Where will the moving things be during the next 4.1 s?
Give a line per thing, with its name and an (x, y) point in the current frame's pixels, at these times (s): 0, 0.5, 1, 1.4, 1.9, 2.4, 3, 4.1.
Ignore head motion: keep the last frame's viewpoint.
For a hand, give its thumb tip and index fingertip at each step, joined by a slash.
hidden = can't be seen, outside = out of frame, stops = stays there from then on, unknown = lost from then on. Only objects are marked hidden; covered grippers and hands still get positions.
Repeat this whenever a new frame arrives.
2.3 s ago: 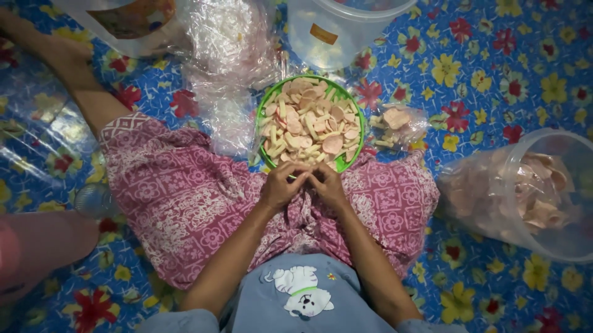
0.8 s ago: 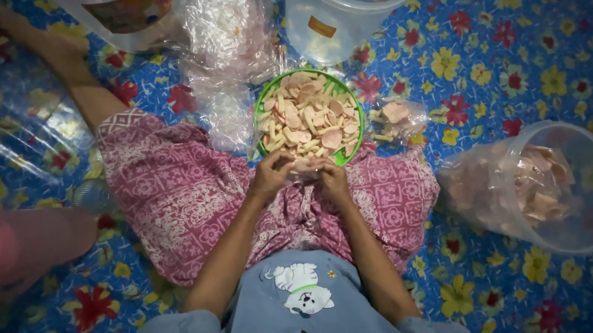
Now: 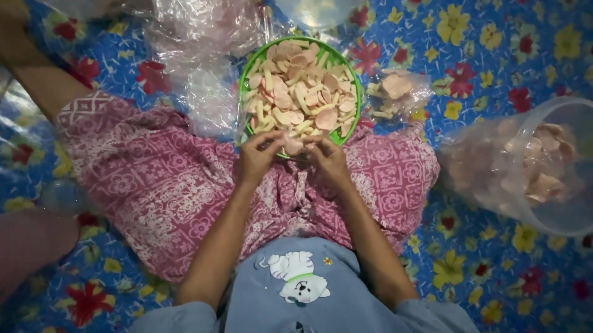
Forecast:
small clear plastic bag: (293, 148) (272, 134) (264, 124) (261, 126) (264, 127) (282, 131) (292, 146) (293, 146)
round pink cracker: hidden hidden hidden hidden (281, 94) (298, 124) (294, 137) (293, 139)
left hand: (284, 144)/(279, 135) (265, 132)/(256, 119) (256, 128)/(246, 116) (253, 128)/(245, 117) (257, 131)/(249, 119) (276, 139)/(271, 125) (289, 148)/(284, 130) (293, 151)/(287, 127)
right hand: (303, 150)/(300, 142) (327, 110)/(323, 100) (275, 102)/(272, 87) (261, 95)/(257, 83) (289, 90)/(286, 83) (310, 121)/(311, 114) (305, 132)/(307, 122) (300, 140)/(301, 138)

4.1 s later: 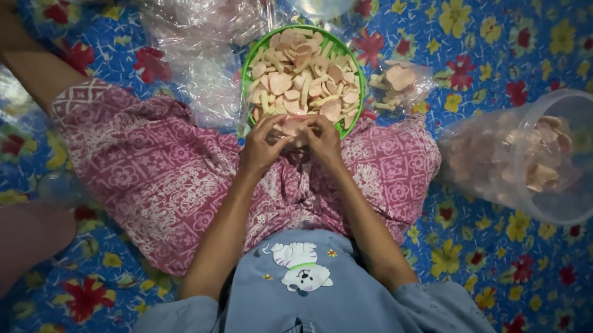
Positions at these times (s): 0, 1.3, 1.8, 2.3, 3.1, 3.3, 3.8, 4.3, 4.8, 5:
small clear plastic bag: (293, 136) (291, 149) (289, 145) (291, 144) (294, 140) (329, 107) (413, 87) (407, 84) stops
round pink cracker: (293, 129) (289, 153) (288, 150) (290, 149) (293, 142) (328, 107) hidden hidden hidden hidden
left hand: (293, 141)/(287, 117) (296, 142)/(291, 129) (291, 136)/(290, 134) (298, 137)/(294, 139) (285, 123)/(290, 127) (268, 115)/(275, 118) (262, 120)/(267, 120) (200, 118)/(198, 109) (218, 117)/(206, 102) (222, 113)/(210, 98)
right hand: (300, 130)/(301, 128) (301, 142)/(302, 132) (298, 137)/(299, 126) (296, 144)/(296, 141) (301, 143)/(302, 140) (342, 115)/(342, 111) (400, 104)/(424, 100) (355, 119)/(360, 112) (352, 122)/(355, 114) (351, 123)/(355, 115)

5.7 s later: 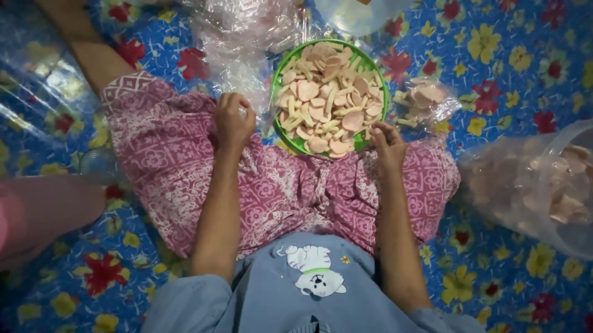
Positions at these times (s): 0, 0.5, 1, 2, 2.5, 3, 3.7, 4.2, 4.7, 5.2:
small clear plastic bag: (246, 105) (287, 133) (314, 142) (313, 148) (320, 153) (320, 151) (319, 150) (324, 153) (326, 152) (322, 149)
left hand: (247, 108)/(245, 107) (284, 116)/(279, 111) (317, 141)/(308, 123) (299, 138)/(292, 124) (320, 153)/(320, 148) (317, 148)/(316, 149) (312, 152)/(308, 154) (320, 156)/(319, 142) (321, 159)/(323, 146) (315, 154)/(317, 141)
right hand: (375, 130)/(376, 125) (345, 140)/(346, 131) (318, 150)/(320, 146) (324, 149)/(325, 146) (319, 154)/(321, 151) (317, 154)/(319, 153) (327, 156)/(319, 154) (336, 167)/(330, 161) (339, 152)/(335, 143) (371, 123)/(374, 119)

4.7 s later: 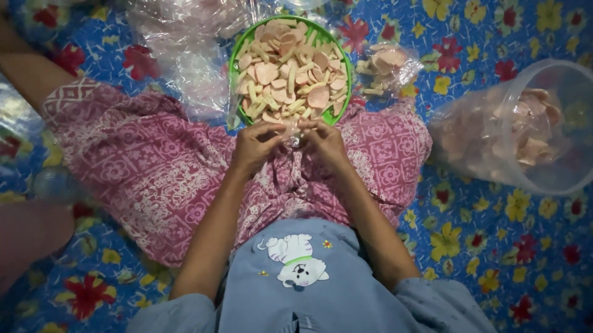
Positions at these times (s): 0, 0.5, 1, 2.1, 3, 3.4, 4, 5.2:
round pink cracker: hidden hidden (325, 62) (291, 117) (291, 119) (288, 120) (287, 122) (287, 125)
left hand: (288, 143)/(287, 129) (281, 138)/(280, 125) (276, 134)/(275, 121) (277, 134)/(273, 119) (276, 131)/(272, 117) (278, 132)/(275, 117) (282, 132)/(276, 114) (286, 144)/(286, 129)
right hand: (305, 133)/(299, 124) (334, 97)/(337, 93) (329, 69)/(331, 57) (299, 120)/(301, 113) (300, 122)/(303, 115) (301, 121)/(303, 116) (296, 124)/(299, 120) (295, 132)/(298, 127)

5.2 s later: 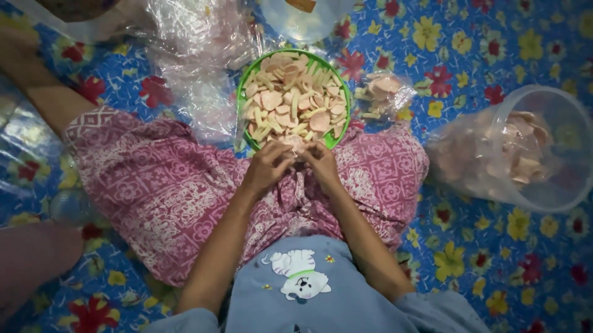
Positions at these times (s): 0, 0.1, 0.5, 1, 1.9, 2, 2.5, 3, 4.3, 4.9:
small clear plastic bag: (294, 151) (295, 149) (294, 149) (290, 149) (287, 150) (287, 150) (286, 152) (286, 155) (285, 161) (292, 155)
left hand: (292, 162)/(292, 149) (290, 158)/(292, 148) (290, 162)/(288, 148) (285, 160)/(285, 148) (280, 156)/(280, 148) (281, 158)/(281, 147) (279, 152)/(280, 142) (278, 156)/(279, 146) (282, 163)/(280, 160) (290, 160)/(286, 149)
right hand: (301, 152)/(303, 147) (298, 151)/(302, 146) (296, 154)/(298, 148) (296, 154)/(298, 149) (293, 152)/(294, 148) (291, 153)/(292, 147) (291, 157)/(290, 151) (292, 158)/(289, 152) (292, 166)/(286, 162) (299, 169)/(294, 164)

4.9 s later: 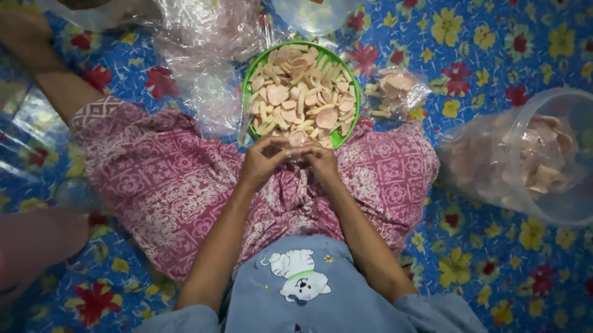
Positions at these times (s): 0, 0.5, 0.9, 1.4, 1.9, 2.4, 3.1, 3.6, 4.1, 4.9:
round pink cracker: (297, 141) (298, 142) (296, 138) (288, 143) (294, 147) (296, 148) (293, 148) (289, 140) (290, 148) (283, 153)
left hand: (293, 156)/(290, 144) (295, 161)/(293, 146) (287, 147)/(281, 134) (279, 141)/(277, 131) (285, 146)/(281, 134) (289, 153)/(286, 139) (294, 157)/(292, 139) (286, 141)/(278, 117) (285, 145)/(276, 120) (285, 147)/(283, 141)
right hand: (303, 165)/(298, 160) (302, 158)/(298, 153) (323, 135)/(319, 128) (300, 144)/(302, 137) (309, 142)/(315, 138) (304, 147)/(310, 142) (295, 150)/(300, 142) (301, 141)/(305, 137) (303, 142)/(304, 135) (290, 145)/(292, 140)

